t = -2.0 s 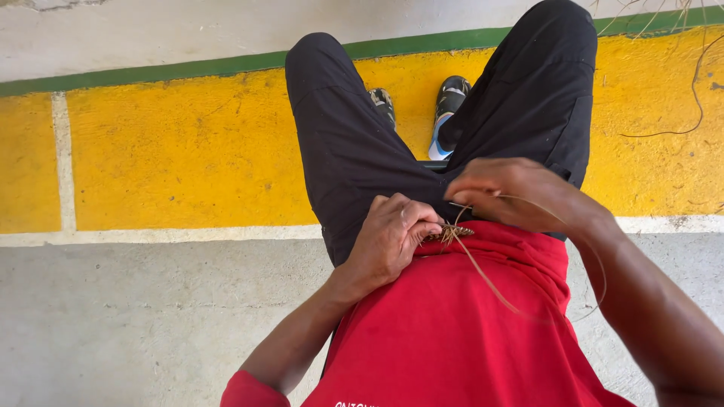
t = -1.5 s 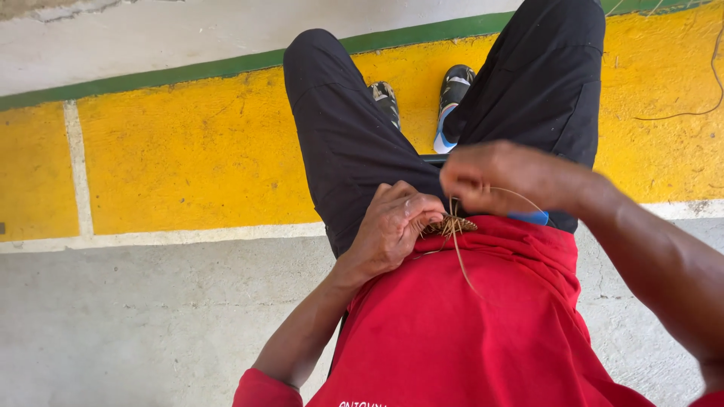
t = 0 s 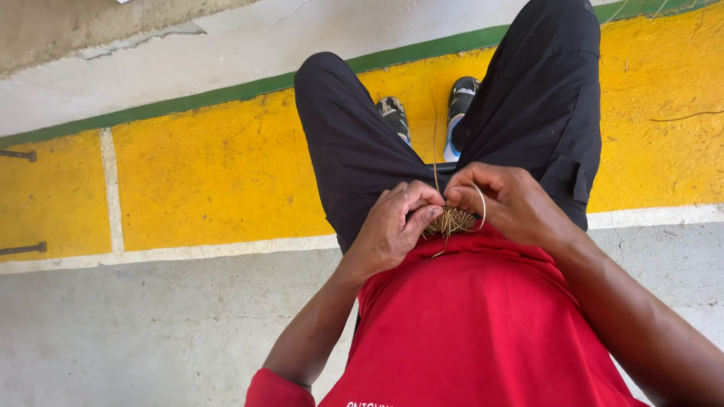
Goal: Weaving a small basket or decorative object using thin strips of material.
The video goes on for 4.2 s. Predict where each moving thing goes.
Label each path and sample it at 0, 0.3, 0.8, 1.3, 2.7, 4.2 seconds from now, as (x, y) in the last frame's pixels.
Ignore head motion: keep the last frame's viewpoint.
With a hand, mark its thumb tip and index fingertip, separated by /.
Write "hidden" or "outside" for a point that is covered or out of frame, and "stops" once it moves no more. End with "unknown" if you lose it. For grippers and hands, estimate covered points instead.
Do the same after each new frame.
small round woven basket piece: (450, 220) (452, 220) (451, 220) (453, 217) (424, 200) (427, 187)
awl with blue and brown handle: (519, 215) (519, 215) (519, 215) (519, 215) (514, 214) (455, 212)
thin tan weaving strip: (480, 194) (463, 240) (451, 115) (455, 105) (506, 70) (541, 101)
left hand: (442, 210)/(440, 204) (435, 209)/(449, 200) (442, 208)/(452, 200) (442, 203)/(453, 198) (424, 191)/(408, 184) (440, 194)/(436, 179)
right hand: (454, 195)/(449, 194) (458, 193)/(450, 184) (452, 93)/(474, 110) (449, 113)/(473, 133) (509, 220)/(516, 192) (464, 216)/(455, 186)

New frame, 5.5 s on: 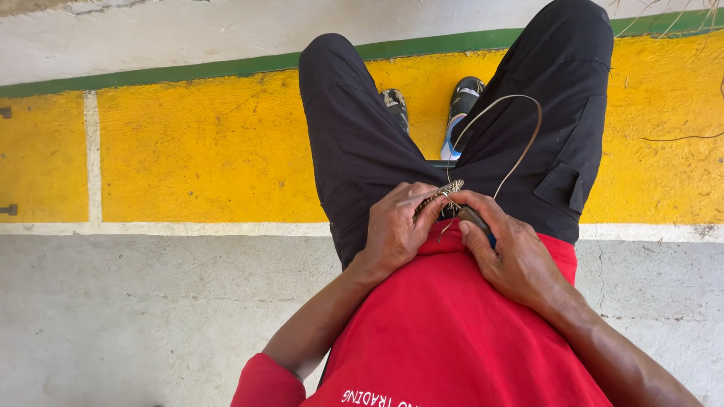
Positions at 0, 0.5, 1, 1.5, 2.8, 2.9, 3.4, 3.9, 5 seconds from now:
small round woven basket piece: (439, 196) (445, 195) (444, 197) (446, 201) (455, 198) (456, 199) (458, 199) (459, 198) (465, 200)
awl with blue and brown handle: (474, 222) (482, 226) (480, 221) (481, 229) (485, 229) (484, 226) (488, 228) stops
thin tan weaving strip: (534, 104) (567, 109) (567, 117) (572, 120) (576, 112) (579, 113) (576, 111) (579, 108) (583, 108)
left hand: (444, 202)/(441, 194) (445, 203)/(444, 191) (447, 205)/(445, 192) (446, 209)/(447, 198) (455, 210)/(456, 192) (457, 213)/(458, 194) (455, 204)/(457, 189) (456, 204)/(457, 189) (459, 211)/(463, 193)
right hand: (460, 227)/(456, 195) (466, 231)/(457, 194) (466, 229)/(459, 198) (466, 237)/(461, 203) (471, 236)/(466, 202) (469, 233)/(466, 201) (473, 234)/(468, 198) stops

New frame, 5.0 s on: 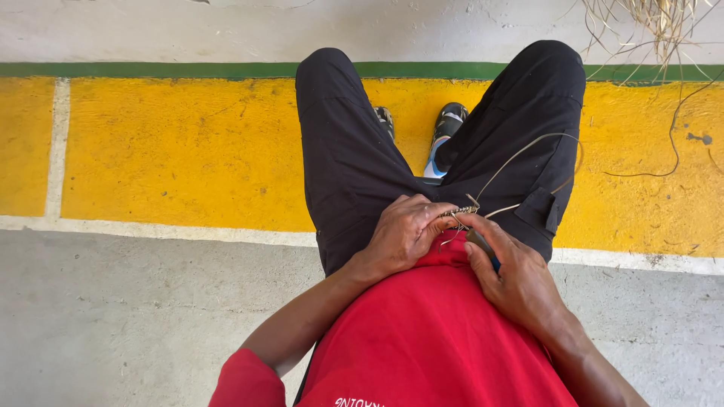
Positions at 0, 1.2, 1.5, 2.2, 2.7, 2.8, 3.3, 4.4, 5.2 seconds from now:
small round woven basket piece: (456, 213) (458, 213) (460, 210) (460, 211) (461, 209) (461, 210) (438, 184) (416, 219) (411, 236)
awl with blue and brown handle: (481, 243) (491, 242) (490, 236) (483, 239) (485, 242) (482, 242) (496, 240) hidden (516, 257)
thin tan weaving strip: (569, 136) (565, 135) (567, 133) (567, 133) (562, 134) (562, 133) (523, 116) (510, 219) (537, 167)
left hand: (450, 223)/(454, 206) (459, 228)/(465, 206) (459, 225)/(463, 205) (457, 220)/(463, 205) (456, 216)/(460, 201) (455, 216)/(459, 201) (430, 182)/(435, 181) (392, 214)/(377, 205) (412, 221)/(417, 217)
right hand: (465, 245)/(464, 211) (478, 246)/(475, 214) (471, 241)/(471, 212) (468, 244)/(467, 213) (471, 247)/(469, 214) (471, 247)/(469, 214) (483, 243)/(479, 211) (442, 238)/(440, 223) (432, 241)/(430, 230)

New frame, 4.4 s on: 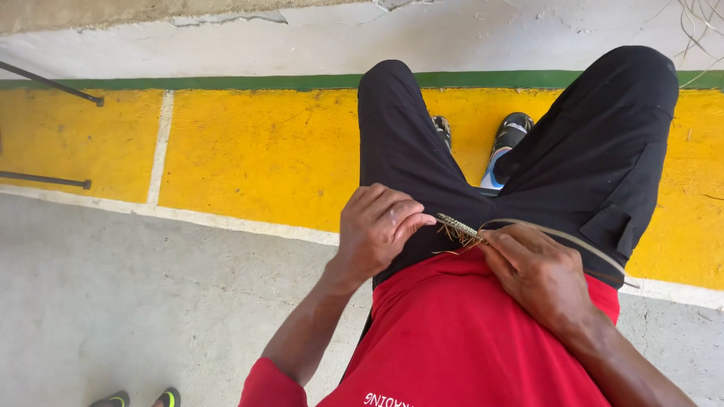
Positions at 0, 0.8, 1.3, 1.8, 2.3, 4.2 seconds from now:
small round woven basket piece: (459, 227) (453, 245) (463, 246) (458, 241) (459, 244) (454, 239)
thin tan weaving strip: (560, 234) (595, 182) (498, 211) (567, 199) (564, 143) hidden
left hand: (434, 220)/(420, 211) (455, 229)/(460, 227) (463, 233)/(464, 232) (458, 218)/(465, 208) (470, 219)/(461, 202) (454, 212)/(456, 194)
right hand: (485, 249)/(483, 234) (475, 251)/(473, 240) (482, 209)/(479, 210) (522, 193)/(518, 179) (509, 210)/(494, 206) unknown

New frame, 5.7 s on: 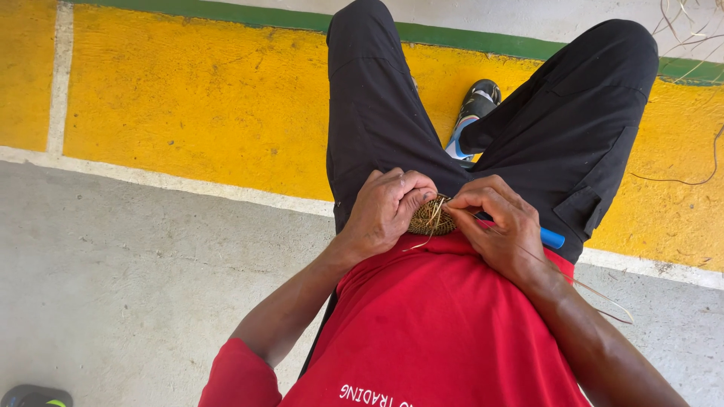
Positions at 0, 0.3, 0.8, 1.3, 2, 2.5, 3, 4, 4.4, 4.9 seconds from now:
small round woven basket piece: (431, 216) (433, 218) (435, 216) (438, 222) (447, 227) (449, 231) (446, 229) (442, 217) (438, 221) (449, 230)
thin tan weaving strip: (577, 283) (583, 308) (583, 307) (591, 303) (477, 293) (537, 229) (604, 158) (565, 177) (456, 232) (483, 288)
left hand: (434, 193)/(433, 195) (438, 195)/(437, 195) (438, 196)/(438, 194) (439, 202)/(437, 195) (447, 214)/(446, 213) (449, 220)/(452, 218) (446, 216)/(447, 214) (453, 233)/(455, 205) (449, 241)/(460, 204) (445, 217)/(444, 214)
right hand: (450, 210)/(455, 203) (454, 211)/(462, 206) (452, 214)/(459, 207) (453, 217)/(465, 209) (539, 128)/(536, 127) unknown

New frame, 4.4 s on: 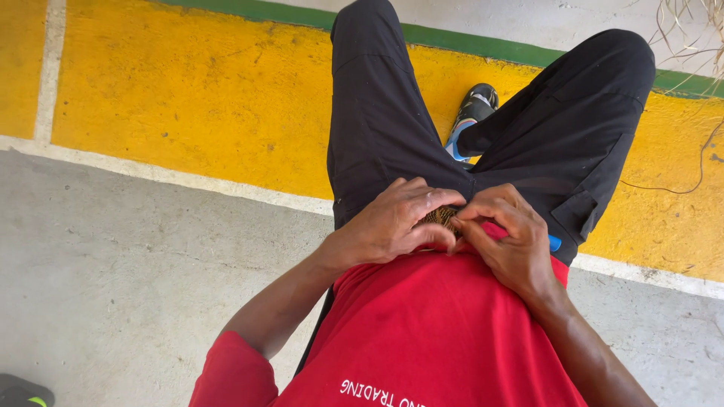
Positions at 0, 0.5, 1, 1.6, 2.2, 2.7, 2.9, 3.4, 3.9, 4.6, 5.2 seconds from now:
small round woven basket piece: (441, 218) (452, 228) (449, 228) (448, 227) (446, 227) (446, 224) (445, 221) (443, 222) (442, 224) (451, 232) (454, 234)
thin tan weaving strip: (458, 230) (483, 287) (489, 218) (499, 138) (526, 123) (547, 79) (538, 131) (541, 156) (522, 147) (463, 186) (501, 141)
left hand: (452, 238)/(463, 202) (448, 214)/(448, 212) (447, 214)/(454, 202) (446, 218)/(458, 207) (442, 215)/(457, 215) (445, 203)/(453, 203) (448, 199)/(457, 198) (450, 199)/(458, 198) (448, 205)/(459, 195) (446, 219)/(460, 213) (450, 223)/(462, 219)
right hand: (462, 224)/(463, 216) (472, 203)/(463, 199) (496, 156)/(485, 152) (570, 36)/(557, 43) (616, 18)/(591, 43) (524, 176)/(533, 155) (478, 212)/(481, 199) (470, 219)/(471, 212) (461, 219)/(467, 207) (492, 158)/(486, 154) (541, 80)/(552, 118)

